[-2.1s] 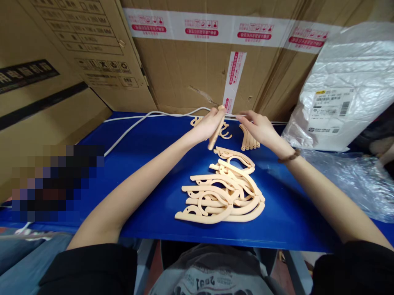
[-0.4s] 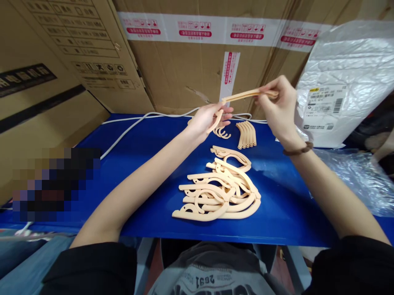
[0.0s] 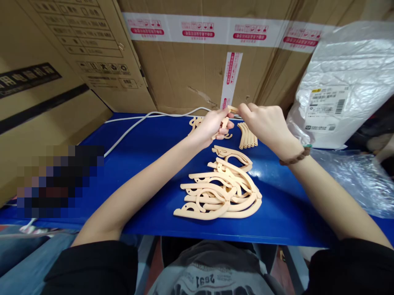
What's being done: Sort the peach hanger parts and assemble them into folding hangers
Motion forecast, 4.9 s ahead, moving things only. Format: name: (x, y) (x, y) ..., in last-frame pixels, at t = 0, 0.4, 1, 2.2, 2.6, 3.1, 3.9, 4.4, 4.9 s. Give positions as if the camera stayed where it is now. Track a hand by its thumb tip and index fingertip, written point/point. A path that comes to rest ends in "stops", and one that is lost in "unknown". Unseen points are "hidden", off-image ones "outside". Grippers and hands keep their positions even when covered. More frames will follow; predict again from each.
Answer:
peach hanger arm section: (236, 111) (253, 104) (261, 134) hidden hidden hidden hidden hidden hidden
peach folding hanger: (235, 157) (235, 157) (235, 157) (245, 136) (255, 126) (274, 133) (272, 115) (225, 98) (231, 115)
peach hanger end clip: (224, 123) (213, 114) (196, 124) hidden hidden hidden hidden hidden hidden
peach hanger end clip: hidden hidden hidden hidden (237, 108) (221, 112) (198, 123) hidden hidden
left hand: (229, 107)/(232, 116) (219, 109)/(219, 119) (201, 120)/(195, 120) (234, 112)/(234, 117) (234, 89)/(235, 99) (220, 104)/(217, 109) (204, 107)/(199, 116) (225, 109)/(228, 105) (220, 130)/(230, 122)
right hand: (245, 113)/(240, 114) (256, 106)/(253, 114) (268, 137)/(263, 138) (242, 115)/(239, 112) (247, 93)/(247, 91) (248, 110)/(247, 114) (275, 83)/(269, 82) (249, 102)/(244, 92) (242, 114)/(239, 118)

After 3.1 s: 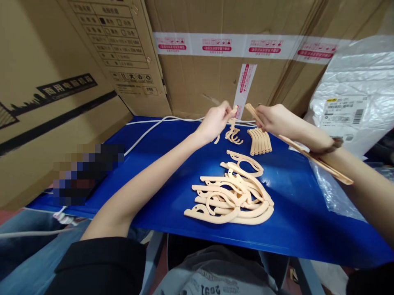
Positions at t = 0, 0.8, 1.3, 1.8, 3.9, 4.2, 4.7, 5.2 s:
peach folding hanger: (286, 141) (284, 124) (239, 106) (243, 122) (252, 125) (259, 105) (281, 124) (282, 120)
peach hanger end clip: (233, 120) (210, 129) hidden hidden hidden hidden hidden hidden
peach hanger end clip: hidden hidden hidden hidden hidden hidden (310, 153) (298, 155)
left hand: (233, 112)/(230, 116) (216, 114)/(211, 122) (238, 117)/(242, 113) (231, 136)/(242, 129) (260, 101)/(251, 124) (245, 94)/(242, 110) (239, 113)/(239, 122) (229, 129)/(228, 131)
right hand: (260, 118)/(259, 122) (288, 94)/(282, 93) (261, 111)/(257, 102) (254, 122)/(251, 125) (252, 123)/(251, 130) (261, 108)/(260, 113) (270, 105)/(260, 111) (274, 103)/(266, 103)

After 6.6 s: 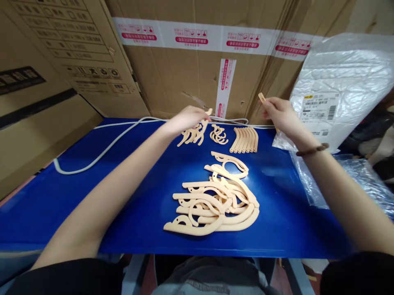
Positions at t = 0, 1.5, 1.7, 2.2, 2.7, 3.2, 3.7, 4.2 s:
peach folding hanger: (231, 163) (232, 165) (233, 158) (241, 138) (273, 132) (276, 122) (221, 98) (224, 115)
peach hanger end clip: hidden hidden hidden (226, 132) (205, 109) (194, 129) hidden hidden
left hand: (207, 117)/(210, 123) (218, 158)/(215, 156) (218, 151)/(216, 150) (221, 116)/(223, 123) (210, 105)/(208, 111) (207, 127)/(199, 120) (221, 111)/(228, 107) (225, 126)/(233, 116)
right hand: (262, 104)/(256, 107) (245, 141)/(242, 138) (228, 148)/(227, 144) (232, 121)/(233, 117) (248, 109)/(245, 117) (263, 99)/(256, 97) (248, 107)/(252, 98) (239, 115)/(236, 112)

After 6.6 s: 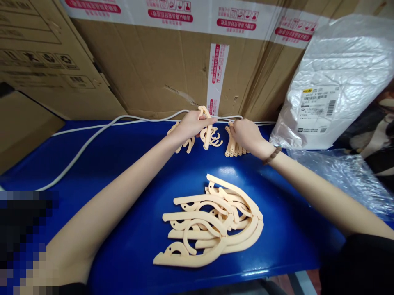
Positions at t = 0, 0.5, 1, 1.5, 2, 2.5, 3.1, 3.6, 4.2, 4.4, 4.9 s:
peach folding hanger: (206, 125) (212, 124) (230, 102) (259, 106) (244, 102) (224, 112) (231, 90) (228, 105) (224, 112) (225, 108) (234, 121)
peach hanger end clip: hidden hidden hidden (298, 112) (217, 127) (209, 96) (190, 96) (201, 104) (220, 132) (223, 127) (220, 116)
left hand: (218, 121)/(208, 126) (221, 117)/(210, 123) (214, 95)/(211, 113) (208, 126)/(209, 131) (222, 106)/(222, 126) (210, 102)/(215, 115) (194, 78)/(201, 90) (206, 91)/(214, 95) (211, 91)/(213, 115) (224, 97)/(227, 110) (226, 113)/(223, 118)
right hand: (228, 127)/(231, 132) (219, 114)/(221, 131) (241, 107)/(238, 106) (250, 96)/(241, 103) (251, 96)/(256, 96) (228, 115)/(223, 115) (254, 86)/(253, 93) (236, 113)/(235, 106) (226, 117)/(221, 109) (231, 111)/(225, 101) (229, 115)/(238, 132)

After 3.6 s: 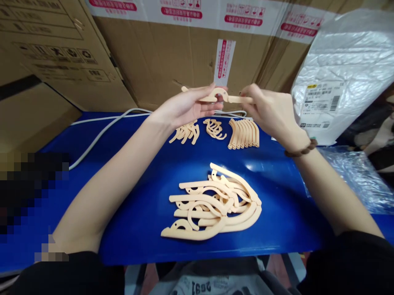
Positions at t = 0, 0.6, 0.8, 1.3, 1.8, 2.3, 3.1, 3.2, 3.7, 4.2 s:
peach folding hanger: (233, 98) (229, 105) (231, 100) (238, 114) (245, 118) (245, 131) hidden hidden hidden hidden
peach hanger end clip: (208, 97) (225, 123) (228, 119) (225, 108) (189, 124) (185, 127) hidden hidden hidden hidden
left hand: (213, 84)/(220, 88) (218, 84)/(218, 108) (229, 89)/(232, 103) (231, 105)/(228, 110) (195, 118)/(193, 120) (189, 118)/(185, 118) (206, 129)/(205, 123) (203, 139)/(204, 129) (209, 143)/(211, 130) (232, 147)/(234, 141)
right hand: (240, 106)/(240, 99) (230, 108)/(226, 102) (236, 103)/(230, 94) (234, 108)/(241, 125) (242, 114)/(246, 118) (235, 120)/(238, 122) (243, 137)/(241, 136) (242, 142)/(243, 141) (252, 144)/(248, 142) (238, 118)/(239, 116)

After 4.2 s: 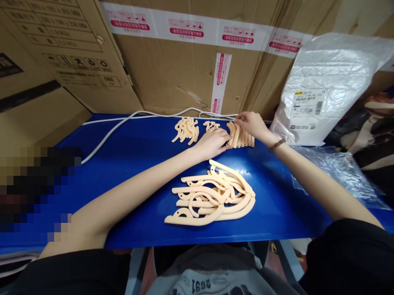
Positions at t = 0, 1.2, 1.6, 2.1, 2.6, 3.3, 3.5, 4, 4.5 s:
peach folding hanger: (199, 201) (199, 201) (199, 201) (199, 201) (205, 186) (237, 132) (244, 125) (246, 132) hidden
peach hanger end clip: hidden hidden hidden hidden hidden hidden (216, 124) (219, 119) (187, 120)
left hand: (229, 146)/(231, 141) (229, 147)/(227, 139) (228, 146)/(226, 139) (223, 136)/(222, 132) (212, 110)/(214, 118) (215, 103)/(220, 116) (213, 102)/(218, 121) (221, 119)/(218, 129) (193, 116)/(185, 125)
right hand: (235, 120)/(236, 119) (247, 139)/(248, 133) (250, 137)/(248, 130) (222, 171)/(224, 165) (204, 173)/(209, 173) (225, 107)/(232, 114) (235, 103)/(239, 107) (233, 115)/(233, 120) unknown

